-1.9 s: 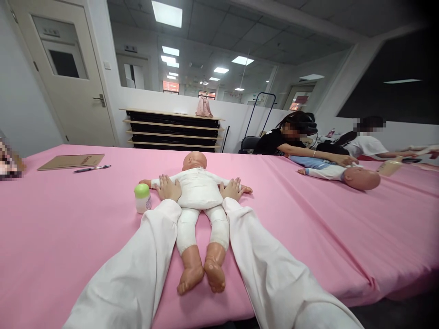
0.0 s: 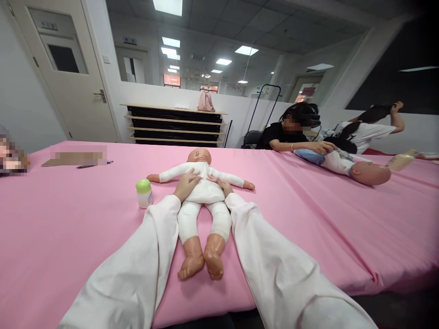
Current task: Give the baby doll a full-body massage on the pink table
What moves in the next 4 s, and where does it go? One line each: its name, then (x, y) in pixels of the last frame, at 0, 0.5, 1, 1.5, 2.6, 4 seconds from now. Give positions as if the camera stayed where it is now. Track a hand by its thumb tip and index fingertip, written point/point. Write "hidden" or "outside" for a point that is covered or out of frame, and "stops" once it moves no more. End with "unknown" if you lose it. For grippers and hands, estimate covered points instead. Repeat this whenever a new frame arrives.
left hand: (201, 178)/(204, 179) (202, 178)/(204, 174) (192, 175)/(193, 174) (194, 180)/(196, 172) (207, 218)/(213, 202) (190, 206)/(193, 191)
right hand: (214, 175)/(207, 178) (209, 176)/(205, 175) (214, 175)/(208, 174) (214, 227)/(202, 219) (218, 191)/(210, 182) (205, 151)/(212, 147)

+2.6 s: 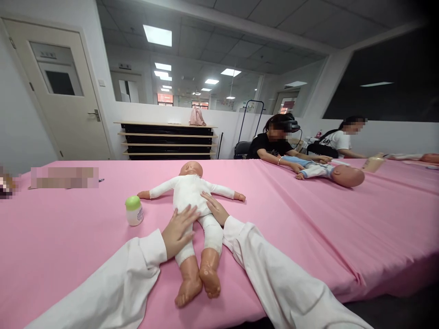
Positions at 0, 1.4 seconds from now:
left hand: (195, 231)/(201, 214) (180, 219)/(182, 204)
right hand: (206, 202)/(200, 194) (194, 164)/(200, 160)

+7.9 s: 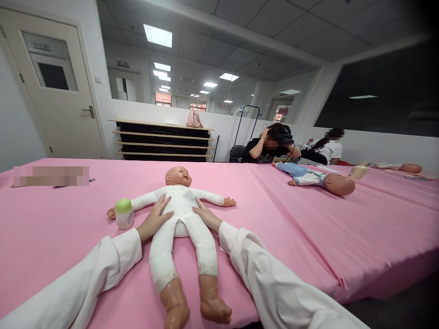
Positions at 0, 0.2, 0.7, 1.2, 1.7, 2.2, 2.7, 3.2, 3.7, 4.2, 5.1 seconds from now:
left hand: (172, 211)/(170, 197) (169, 207)/(168, 195) (159, 205)/(159, 199) (159, 205)/(159, 198) stops

